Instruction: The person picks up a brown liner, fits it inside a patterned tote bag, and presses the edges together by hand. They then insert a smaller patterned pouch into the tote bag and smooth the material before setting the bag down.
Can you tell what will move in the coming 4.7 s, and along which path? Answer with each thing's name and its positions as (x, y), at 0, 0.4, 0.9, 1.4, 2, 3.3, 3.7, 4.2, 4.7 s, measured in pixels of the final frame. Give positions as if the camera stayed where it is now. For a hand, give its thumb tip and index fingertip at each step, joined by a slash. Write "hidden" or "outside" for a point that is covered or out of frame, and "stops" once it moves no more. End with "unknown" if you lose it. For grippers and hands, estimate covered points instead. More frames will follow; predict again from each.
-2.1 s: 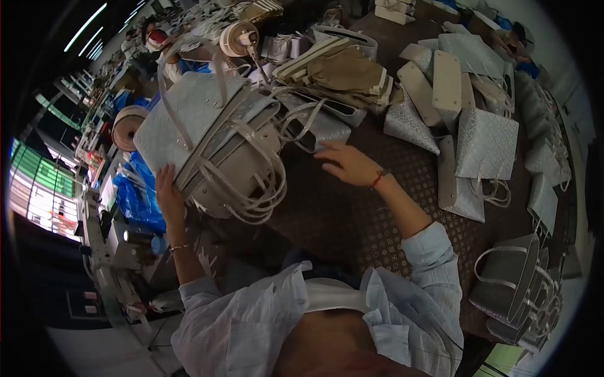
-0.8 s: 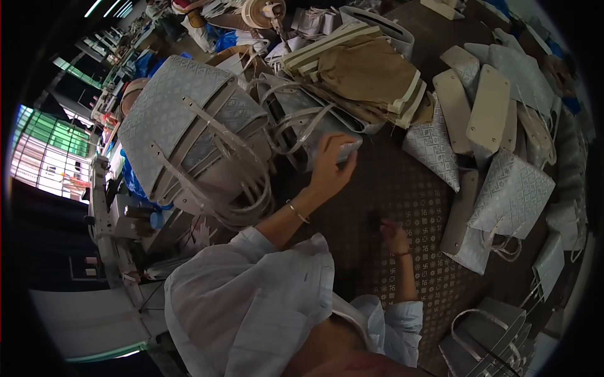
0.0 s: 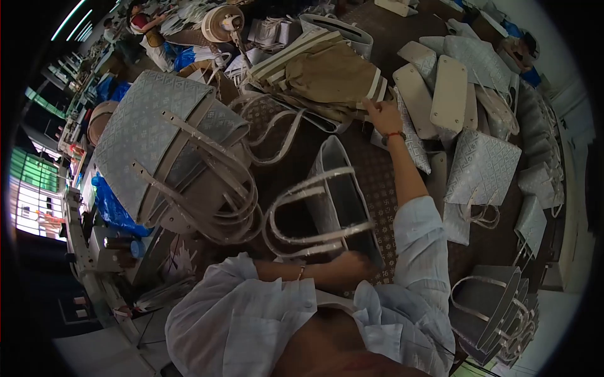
silver patterned tote bag: (340, 203) (336, 197) (315, 244) (315, 244) (315, 244) (315, 244) (315, 244) (305, 250) (295, 227)
brown liner with cream trim: (326, 74) (324, 69) (333, 83) (357, 77) (333, 1) (396, 228) (475, 263) (449, 294) (414, 312)
left hand: (362, 285)/(368, 273) (337, 257)/(337, 252) (358, 134)/(359, 103) (354, 85)/(356, 82) outside (361, 257)/(400, 230) (288, 248)/(311, 237) (311, 214)/(317, 221) (301, 185)/(273, 180)
right hand: (366, 99)/(375, 103) (359, 79)/(368, 77) (359, 114)/(362, 112) (361, 117)/(372, 109) (355, 143)/(352, 129) (448, 293)/(436, 233) (495, 279)/(499, 266) (461, 294)/(466, 284) (417, 308)/(418, 303)

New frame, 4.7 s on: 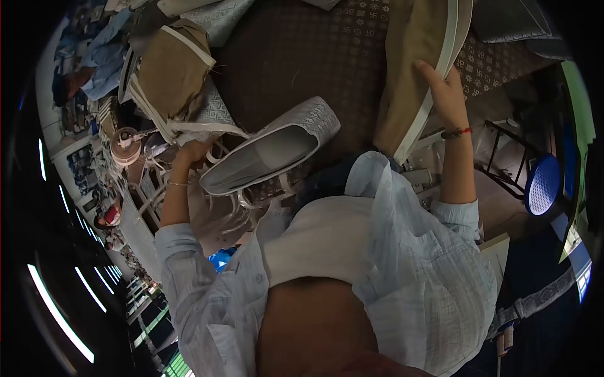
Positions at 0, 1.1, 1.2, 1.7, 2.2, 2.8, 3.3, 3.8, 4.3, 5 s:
silver patterned tote bag: (272, 149) (260, 176) (263, 183) (240, 206) (266, 175) (228, 208) (249, 173) (251, 168) (253, 163) (256, 155)
brown liner with cream trim: (420, 71) (139, 208) (165, 186) (182, 179) (215, 153) (227, 179) (235, 149) (239, 151) (245, 155) (257, 143)
left hand: (215, 136)/(200, 162) (192, 197)/(183, 181) (205, 218)/(199, 200) (200, 190)/(203, 188) (232, 166)/(223, 154) (207, 208)/(167, 199) (215, 167)/(181, 160) (203, 154)/(199, 160) (204, 135)/(189, 136) (204, 150)/(197, 147)
right hand: (418, 63)/(417, 57) (130, 193)/(111, 171) (137, 197)/(123, 177) (159, 196)/(147, 178) (220, 186)/(215, 172) (261, 161)/(260, 152) (281, 153)/(276, 137) (239, 174)/(220, 150) (248, 184)/(234, 156) (198, 131)/(191, 129)

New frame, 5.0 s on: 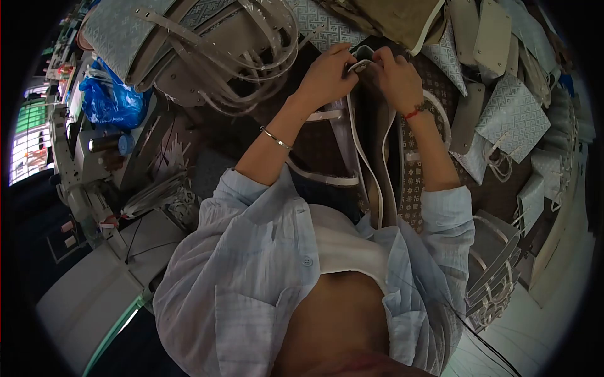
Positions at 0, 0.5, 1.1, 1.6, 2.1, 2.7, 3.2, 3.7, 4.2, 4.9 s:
left hand: (351, 71)/(351, 59) (351, 69)/(341, 63) (345, 64)/(340, 62) (341, 65)/(337, 62) (343, 65)/(340, 62) (348, 67)/(346, 64) (350, 63)/(348, 60) (360, 66)/(359, 63) (348, 66)/(351, 65) (352, 68)/(355, 67)
right hand: (373, 64)/(377, 57) (363, 61)/(367, 57) (362, 61)/(366, 55) (363, 68)/(366, 62) (365, 68)/(368, 62) (365, 65)/(368, 59) (367, 62)/(369, 55) (378, 75)/(381, 68) (380, 71)/(386, 71) (379, 76)/(384, 73)

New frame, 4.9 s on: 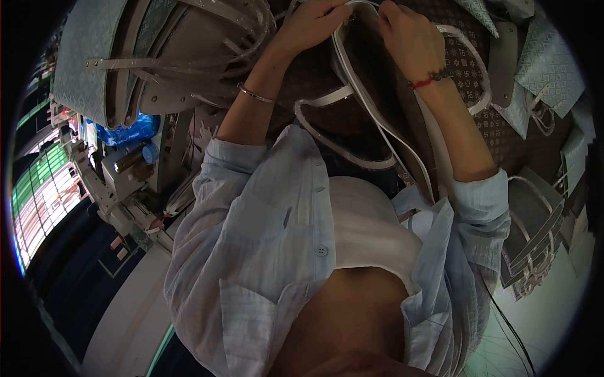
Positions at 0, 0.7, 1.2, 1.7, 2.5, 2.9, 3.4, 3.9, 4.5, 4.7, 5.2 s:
brown liner with cream trim: (396, 104) (397, 102) (399, 97) (407, 100) (405, 109) (406, 114) (405, 117) (404, 119) (405, 109) (404, 99) (403, 96)
left hand: (346, 21)/(350, 18) (334, 3)/(339, 2) outside (339, 20)/(345, 5) (330, 21)/(336, 6) (342, 41)/(336, 10) (340, 39)/(341, 11) (337, 35)/(339, 14) (337, 28)/(341, 10) (338, 27)/(342, 10) (336, 23)/(342, 17)
right hand: (379, 25)/(385, 20) (384, 32)/(388, 25) (379, 22)/(383, 13) (394, 30)/(390, 6) (357, 30)/(364, 29) (356, 32)/(362, 30) (348, 34)/(354, 32) (347, 33)/(352, 30) (350, 37)/(341, 29) outside outside

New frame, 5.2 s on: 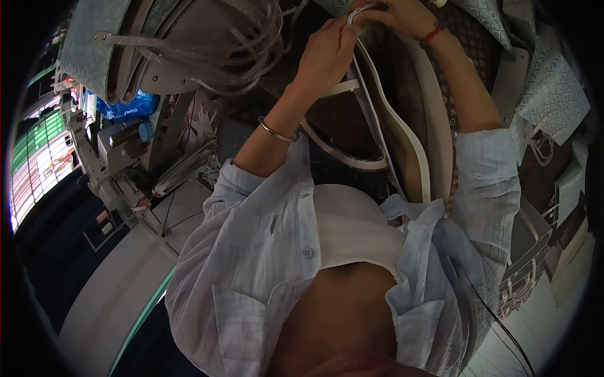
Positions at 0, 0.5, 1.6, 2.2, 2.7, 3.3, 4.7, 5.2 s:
silver patterned tote bag: (394, 106) (392, 109) (382, 109) (397, 129) (393, 128) (389, 129) (391, 132) (402, 135)
brown liner with cream trim: (406, 108) (403, 111) (387, 106) (392, 119) (389, 121) (380, 119) (380, 123) (391, 128)
left hand: (350, 28)/(357, 22) (366, 30)/(351, 20) (374, 16)/(386, 7) (280, 129)/(279, 118) (483, 109)/(504, 107) (463, 119)/(474, 121) (461, 111)/(456, 100) (461, 112)/(457, 101)
right hand: (365, 1)/outside outside (432, 193)/(459, 170) (462, 154)/(481, 133) (449, 143)/(481, 122) (454, 130)/(461, 121) (466, 122)/(472, 119) (473, 123)/(477, 123)

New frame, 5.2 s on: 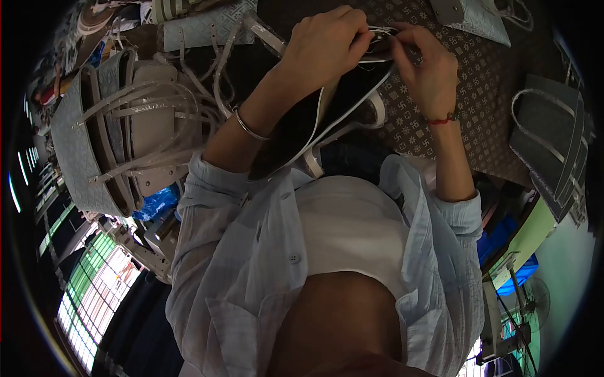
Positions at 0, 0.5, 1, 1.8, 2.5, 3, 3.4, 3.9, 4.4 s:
silver patterned tote bag: (332, 108) (333, 108) (336, 107) (337, 101) (330, 104) (330, 101) (330, 100) (329, 98) (322, 98)
brown liner with cream trim: (316, 111) (316, 110) (319, 109) (322, 106) (318, 104) (319, 101) (319, 99) (317, 97) (310, 94)
left hand: (371, 41)/(359, 34) (375, 45)/(362, 36) (380, 48)/(369, 39) (361, 65)/(352, 49) unknown
right hand: (394, 39)/(398, 35) (394, 37)/(401, 35) (396, 37)/(404, 36) (397, 35)/(391, 20) (390, 33)/(386, 17) (387, 32)/(383, 16) (387, 30)/(384, 13) (389, 30)/(387, 13) (393, 25)/(392, 8)

